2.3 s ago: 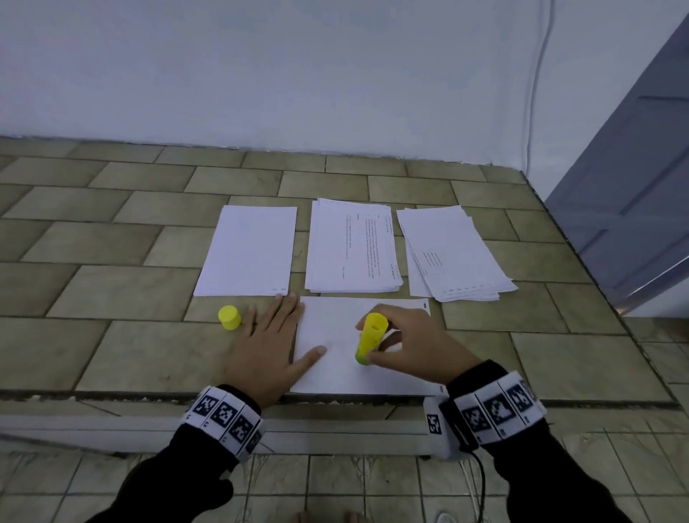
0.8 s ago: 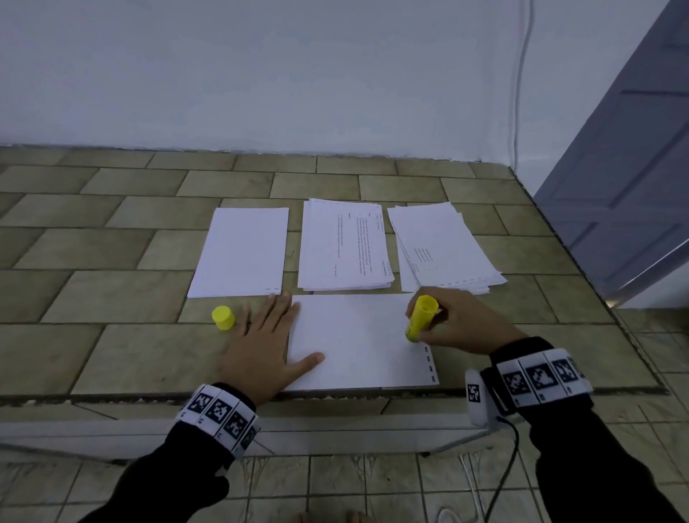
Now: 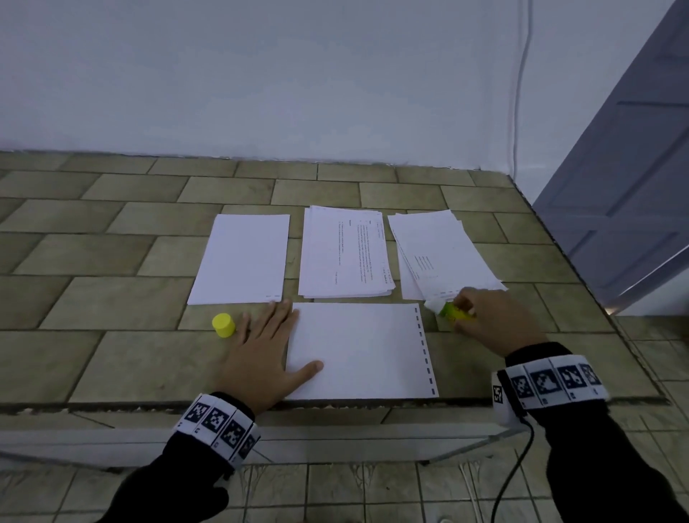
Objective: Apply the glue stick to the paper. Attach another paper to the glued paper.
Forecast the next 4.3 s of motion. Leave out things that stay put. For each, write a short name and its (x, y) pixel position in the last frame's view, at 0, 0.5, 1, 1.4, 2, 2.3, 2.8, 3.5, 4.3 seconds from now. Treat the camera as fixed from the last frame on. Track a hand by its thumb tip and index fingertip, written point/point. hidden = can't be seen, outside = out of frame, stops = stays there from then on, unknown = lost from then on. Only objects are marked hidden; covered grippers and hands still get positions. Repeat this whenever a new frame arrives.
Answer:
yellow glue stick: (450, 311) (494, 295) (498, 292) stops
printed sheet with small text block: (444, 254) (444, 254) (441, 250) (437, 250) (433, 243) (434, 242) (411, 238) (355, 301) (357, 344)
left hand: (319, 360)/(297, 308) (315, 357)/(296, 309) (312, 350)/(295, 311) (309, 348)/(292, 302) (309, 349)/(295, 306) (308, 349)/(295, 306) (305, 341)/(297, 303) (292, 320)/(292, 291) (305, 352)/(303, 338)
right hand: (450, 315)/(453, 305) (484, 304)/(502, 301) (433, 288)/(430, 278) (435, 284)/(440, 277) (408, 280)/(435, 256) (414, 282)/(427, 271) (406, 273)/(413, 265) (412, 340)/(405, 320) (412, 365)/(411, 344)

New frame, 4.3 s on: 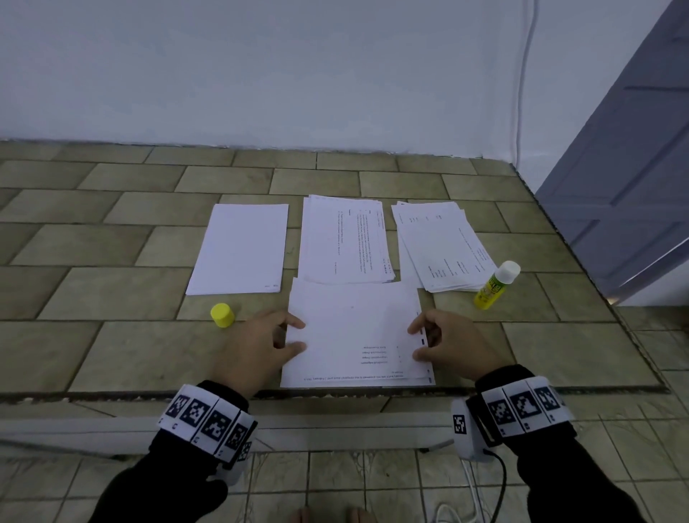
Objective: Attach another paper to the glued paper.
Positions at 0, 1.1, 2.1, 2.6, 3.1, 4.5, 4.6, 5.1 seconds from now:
printed sheet with small text block: (356, 333) (356, 336) (357, 337) (348, 338) (337, 337) (335, 341) (377, 321) (351, 340)
left hand: (304, 342)/(302, 328) (304, 345)/(301, 327) (305, 348)/(301, 330) (313, 327)/(300, 302) (311, 331)/(299, 304) stops
right hand: (411, 354)/(411, 333) (418, 356)/(414, 338) (417, 355)/(409, 336) (348, 344)/(364, 315) (340, 340)/(354, 298) (317, 357)/(332, 301) (309, 364)/(320, 310) (352, 338)/(377, 298)

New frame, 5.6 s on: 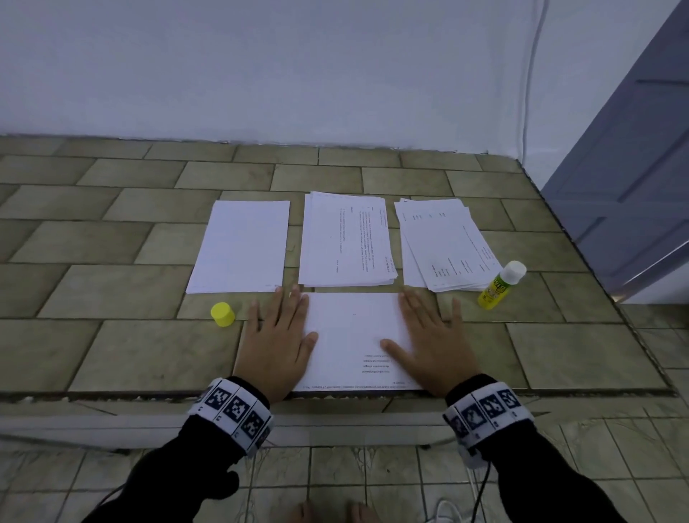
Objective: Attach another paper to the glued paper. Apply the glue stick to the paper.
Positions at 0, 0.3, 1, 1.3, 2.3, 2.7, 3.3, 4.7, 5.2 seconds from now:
yellow glue stick: (502, 285) (502, 285) (502, 285) (502, 285) (502, 285) (502, 285) (500, 283) (443, 297) (383, 298)
printed sheet with small text block: (357, 341) (359, 341) (371, 317) (352, 225) (346, 242) stops
blank white sheet with punched edge: (243, 246) (243, 246) (243, 246) (243, 246) (243, 246) (243, 246) (245, 235) (354, 336) (339, 372)
left hand: (313, 333)/(302, 304) (315, 326)/(304, 304) (330, 341)/(306, 290) (331, 342)/(308, 291) (330, 342)/(309, 294) (328, 331)/(310, 292) (270, 261)/(242, 248) (300, 371)/(331, 342) (317, 347)/(297, 301)
right hand: (387, 336)/(402, 293) (395, 313)/(404, 283) (430, 265)/(426, 269) (426, 236)/(422, 227) (378, 271)/(381, 258) (415, 244)/(410, 235) (474, 276)/(513, 265) (436, 301)/(450, 279) (379, 302)/(389, 273)

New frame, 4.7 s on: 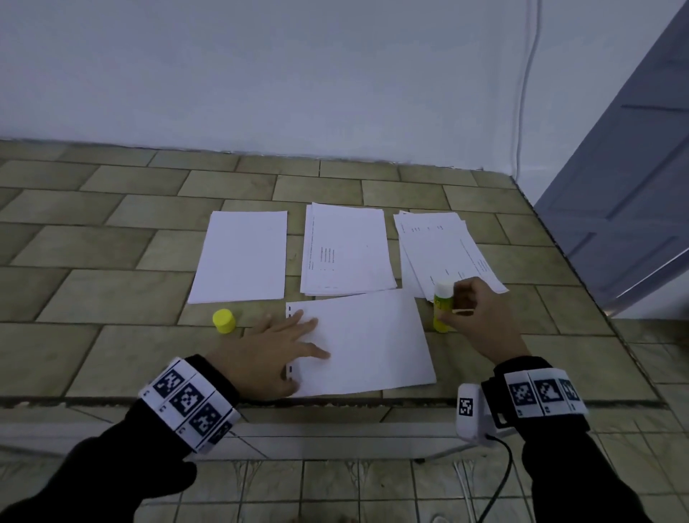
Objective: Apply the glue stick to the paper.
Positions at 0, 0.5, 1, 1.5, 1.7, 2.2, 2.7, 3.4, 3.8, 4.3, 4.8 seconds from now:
yellow glue stick: (444, 306) (387, 304) (318, 289) (332, 288) (383, 291) (361, 301) (326, 323) (378, 339) (315, 365) (431, 362) (351, 366)
blank white sheet with punched edge: (358, 343) (351, 374) stops
left hand: (300, 379)/(331, 351) (319, 355)/(297, 309) (320, 362)/(296, 310) (320, 363)/(295, 307) (319, 363)/(294, 307) (324, 369)/(295, 306) (324, 368)/(294, 305) (294, 343)/(296, 309) (297, 338)/(294, 315) (295, 342)/(295, 310) (294, 342)/(290, 314)
right hand: (435, 312)/(448, 290) (379, 311)/(389, 283) (312, 305)/(320, 294) (327, 299)/(336, 289) (376, 292)/(385, 297) (349, 315)/(361, 309) (318, 334)/(325, 324) (371, 347)/(378, 342) (306, 376)/(310, 356) (425, 371)/(419, 358) (336, 379)/(338, 363)

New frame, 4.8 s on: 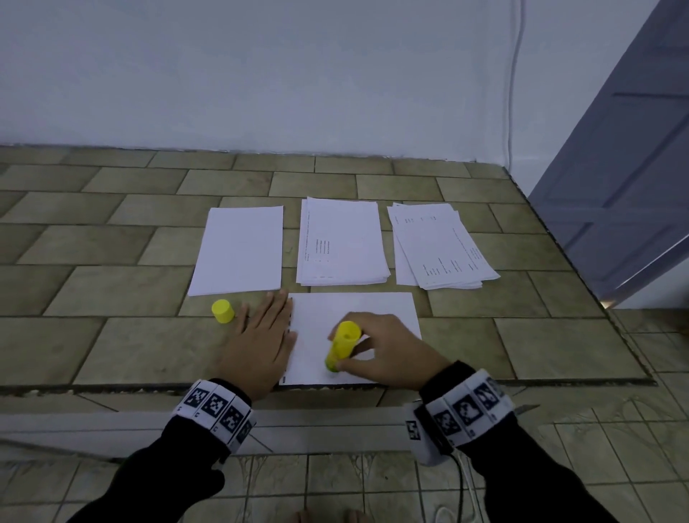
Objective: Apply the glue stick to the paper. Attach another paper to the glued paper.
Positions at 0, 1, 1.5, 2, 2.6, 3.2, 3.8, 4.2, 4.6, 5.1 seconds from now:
yellow glue stick: (342, 345) (322, 299) (339, 283) (379, 295) (397, 275) (428, 288) (468, 265) (470, 250) stops
printed sheet with columns of text: (442, 245) (442, 245) (442, 245) (442, 245) (442, 245) (442, 245) (442, 245) (435, 238) (435, 239) (428, 241)
left hand: (291, 329)/(287, 304) (316, 347)/(290, 295) (319, 354)/(289, 295) (318, 351)/(289, 295) (317, 353)/(289, 295) (318, 352)/(289, 296) (313, 342)/(290, 299) (309, 338)/(290, 294) stops
right hand: (330, 361)/(332, 346) (339, 335)/(342, 321) (349, 315)/(353, 305) (391, 331)/(387, 314) (404, 308)/(404, 296) (441, 305)/(439, 292) (469, 291)/(492, 292) (422, 273)/(420, 266) (428, 276)/(433, 269) (418, 272)/(428, 265)

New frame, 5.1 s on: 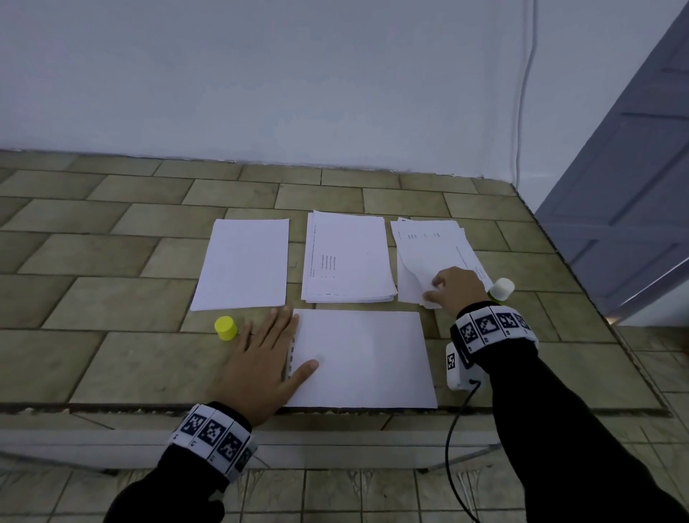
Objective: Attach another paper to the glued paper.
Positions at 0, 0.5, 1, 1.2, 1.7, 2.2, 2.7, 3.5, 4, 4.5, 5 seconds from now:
printed sheet with columns of text: (436, 259) (434, 254) (432, 255) (432, 255) (417, 248) (353, 317) (361, 333) (360, 354) (360, 354) (359, 355) (353, 357)
left hand: (313, 359)/(296, 311) (305, 350)/(292, 307) (308, 352)/(296, 308) (309, 353)/(296, 308) (299, 341)/(289, 304) (289, 294)/(288, 286) (297, 336)/(311, 325) (305, 356)/(311, 339) (303, 357)/(308, 341) (305, 360)/(308, 342) (318, 339)/(310, 317)
right hand: (425, 290)/(435, 283) (415, 287)/(423, 284) (423, 290)/(432, 273) (411, 290)/(432, 272) (422, 252)/(430, 244) (396, 338)/(386, 315) (425, 347)/(418, 334) (420, 381)/(417, 358) (420, 381)/(417, 357) (420, 382)/(416, 356) (380, 350)/(386, 341)

